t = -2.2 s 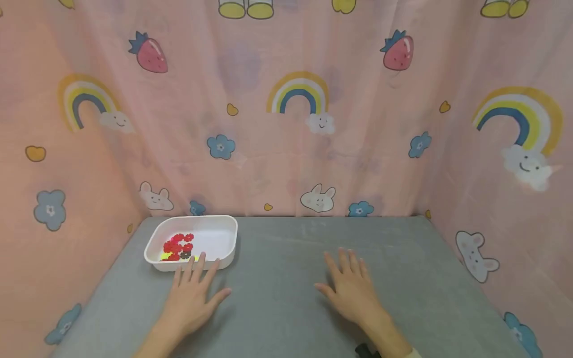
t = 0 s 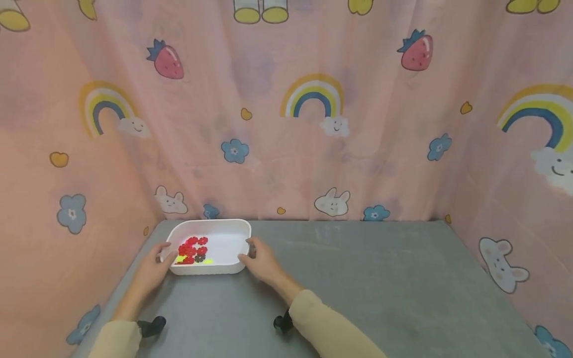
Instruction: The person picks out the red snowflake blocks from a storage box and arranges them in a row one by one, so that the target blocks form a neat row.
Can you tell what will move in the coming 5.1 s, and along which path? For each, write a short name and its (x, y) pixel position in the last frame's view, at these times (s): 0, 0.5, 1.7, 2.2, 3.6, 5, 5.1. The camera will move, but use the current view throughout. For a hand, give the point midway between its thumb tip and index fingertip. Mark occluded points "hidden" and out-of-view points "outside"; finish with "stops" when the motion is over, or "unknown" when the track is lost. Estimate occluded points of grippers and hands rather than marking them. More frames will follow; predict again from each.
white plastic storage box: (209, 247) (212, 248) (258, 273) (259, 286) stops
left hand: (184, 247) (188, 249) (228, 273) (230, 287) (230, 276) stops
right hand: (252, 246) (255, 247) (306, 276) (311, 291) (282, 271) (241, 301) (242, 303)

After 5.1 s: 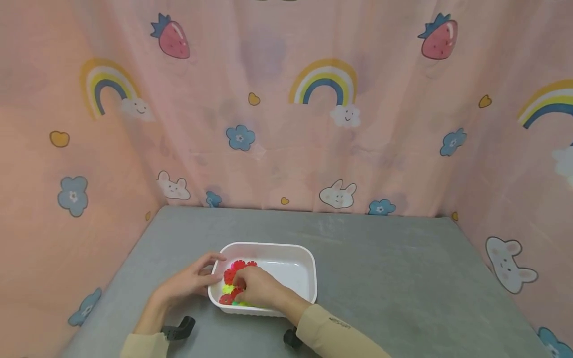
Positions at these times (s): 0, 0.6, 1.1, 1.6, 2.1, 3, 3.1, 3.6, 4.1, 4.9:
red snowflake block: (236, 292) (237, 295) (249, 284) (282, 266) (314, 244) (320, 254) stops
right hand: (244, 293) (247, 293) (257, 284) (290, 262) (322, 242) (331, 245) (333, 243) (328, 238) (302, 249) (256, 279)

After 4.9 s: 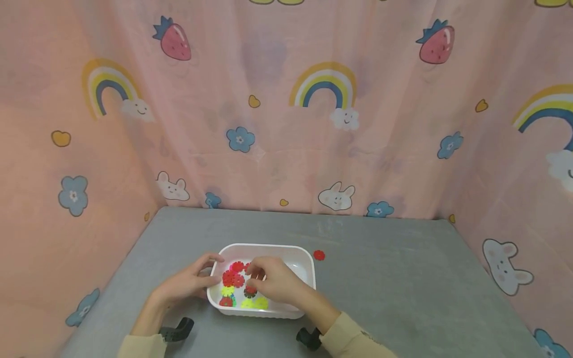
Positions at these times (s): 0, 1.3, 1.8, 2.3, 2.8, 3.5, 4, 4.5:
red snowflake block: (227, 301) (228, 298) (243, 283) (261, 277) (292, 268) (328, 253) stops
right hand: (255, 280) (240, 294) (250, 283) (272, 276) (303, 265) (338, 250) (341, 251) (340, 243)

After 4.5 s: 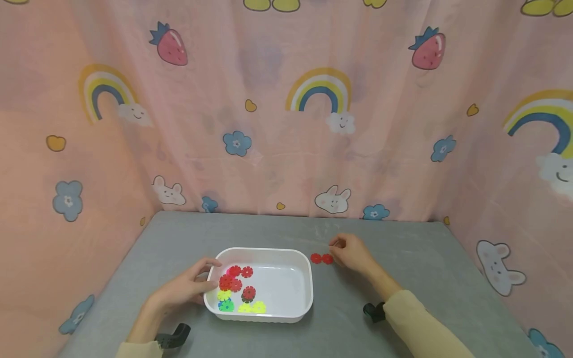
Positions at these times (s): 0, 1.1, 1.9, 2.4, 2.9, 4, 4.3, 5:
red snowflake block: (249, 291) (249, 291) (249, 291) (249, 291) (248, 292) (263, 278) (281, 272) (321, 261)
right hand: (337, 246) (286, 259) (261, 282) (255, 290) (257, 293) (274, 275) (291, 270) (329, 258)

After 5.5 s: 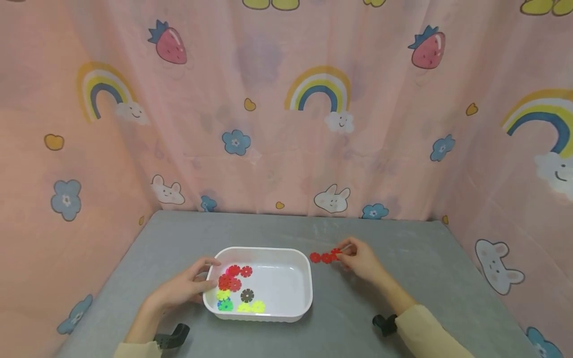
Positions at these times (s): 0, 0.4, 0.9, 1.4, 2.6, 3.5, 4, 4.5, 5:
right hand: (345, 251) (347, 254) (348, 247) (333, 238) (264, 264) (243, 283) (244, 285) (245, 283) (255, 279)

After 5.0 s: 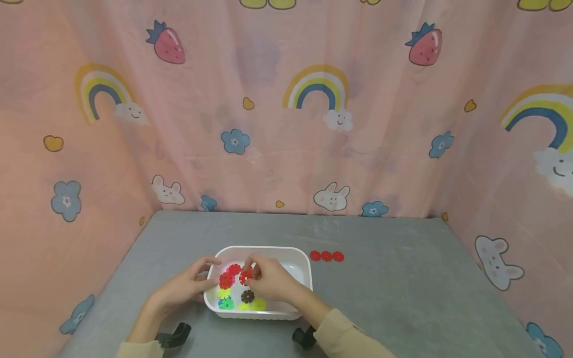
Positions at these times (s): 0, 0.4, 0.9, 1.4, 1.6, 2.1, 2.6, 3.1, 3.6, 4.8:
red snowflake block: (245, 277) (261, 273) (290, 266) (319, 259) (331, 257) (347, 253) (352, 256) stops
right hand: (255, 277) (270, 271) (298, 264) (326, 257) (337, 254) (354, 250) (358, 253) (358, 247) (350, 240) (294, 247)

